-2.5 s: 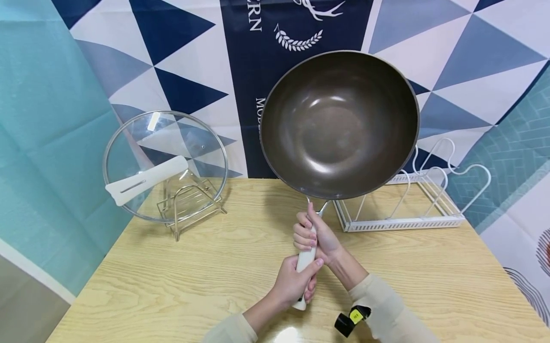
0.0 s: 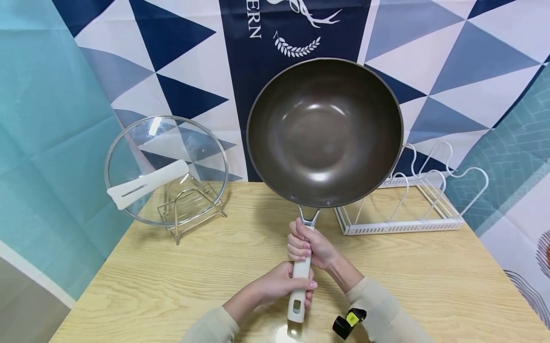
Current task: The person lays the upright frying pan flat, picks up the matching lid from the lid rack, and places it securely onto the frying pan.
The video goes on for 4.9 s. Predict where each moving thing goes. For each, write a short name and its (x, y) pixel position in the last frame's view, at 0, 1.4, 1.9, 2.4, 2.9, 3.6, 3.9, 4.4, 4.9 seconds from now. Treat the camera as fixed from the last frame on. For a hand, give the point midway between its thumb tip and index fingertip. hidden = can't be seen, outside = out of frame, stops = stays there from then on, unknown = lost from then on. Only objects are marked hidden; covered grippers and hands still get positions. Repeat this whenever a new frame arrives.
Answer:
dark frying pan with white handle: (323, 139) (300, 149) (293, 153) (291, 157) (289, 161) (286, 166) (284, 168) (281, 174) (281, 179)
left hand: (323, 287) (313, 295) (312, 298) (312, 300) (311, 301) stops
right hand: (310, 229) (293, 240) (290, 242) (289, 244) (288, 246) (286, 246) stops

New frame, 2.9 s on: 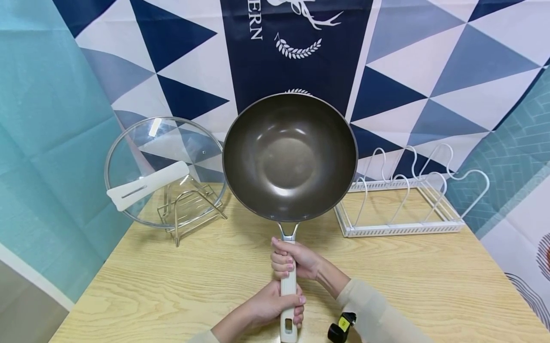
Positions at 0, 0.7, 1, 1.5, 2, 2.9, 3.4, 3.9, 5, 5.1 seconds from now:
dark frying pan with white handle: (290, 163) (287, 167) (285, 170) (282, 175) (282, 181) (280, 190) (279, 195) (278, 198) stops

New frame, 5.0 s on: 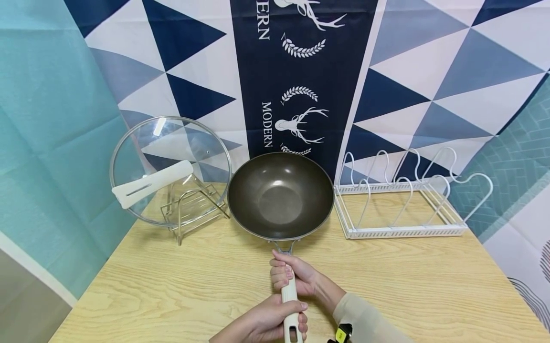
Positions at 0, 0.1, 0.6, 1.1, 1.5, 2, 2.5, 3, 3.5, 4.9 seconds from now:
left hand: (315, 310) (315, 309) (316, 306) (313, 305) (312, 302) (309, 297) (310, 288) (310, 286) (313, 286) (277, 255)

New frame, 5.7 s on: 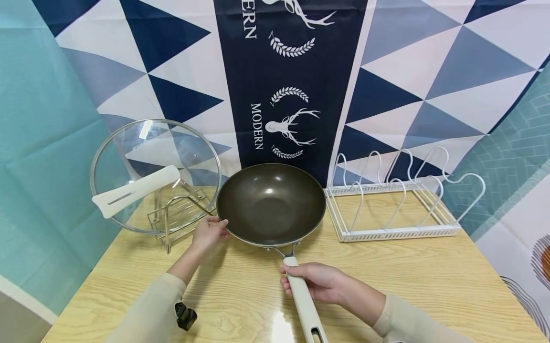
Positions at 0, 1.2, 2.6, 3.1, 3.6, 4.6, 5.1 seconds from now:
right hand: (291, 272) (306, 272) (330, 274) (335, 275) (340, 275) (350, 280) (350, 280)

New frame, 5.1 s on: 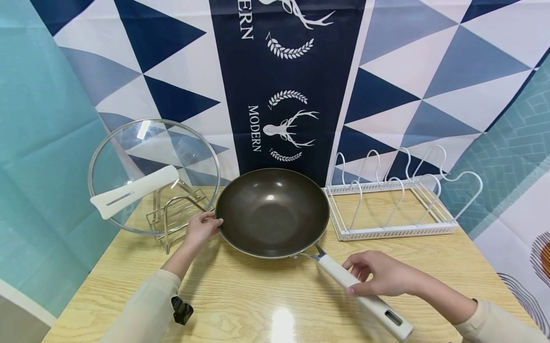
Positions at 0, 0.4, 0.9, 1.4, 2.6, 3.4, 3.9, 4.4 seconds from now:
right hand: (354, 284) (356, 281) (359, 279) (361, 275) (365, 263) (360, 261) (364, 254) (364, 257)

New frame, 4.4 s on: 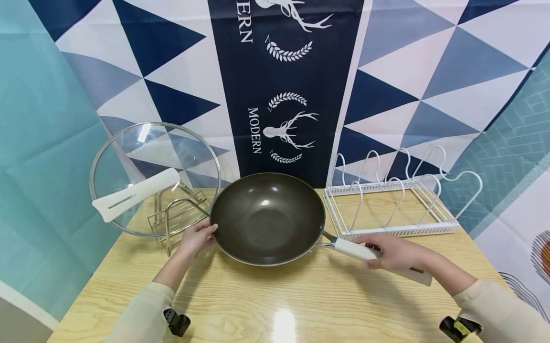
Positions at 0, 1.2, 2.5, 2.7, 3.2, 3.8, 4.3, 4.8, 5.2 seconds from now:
right hand: (365, 257) (371, 256) (376, 257) (379, 258) stops

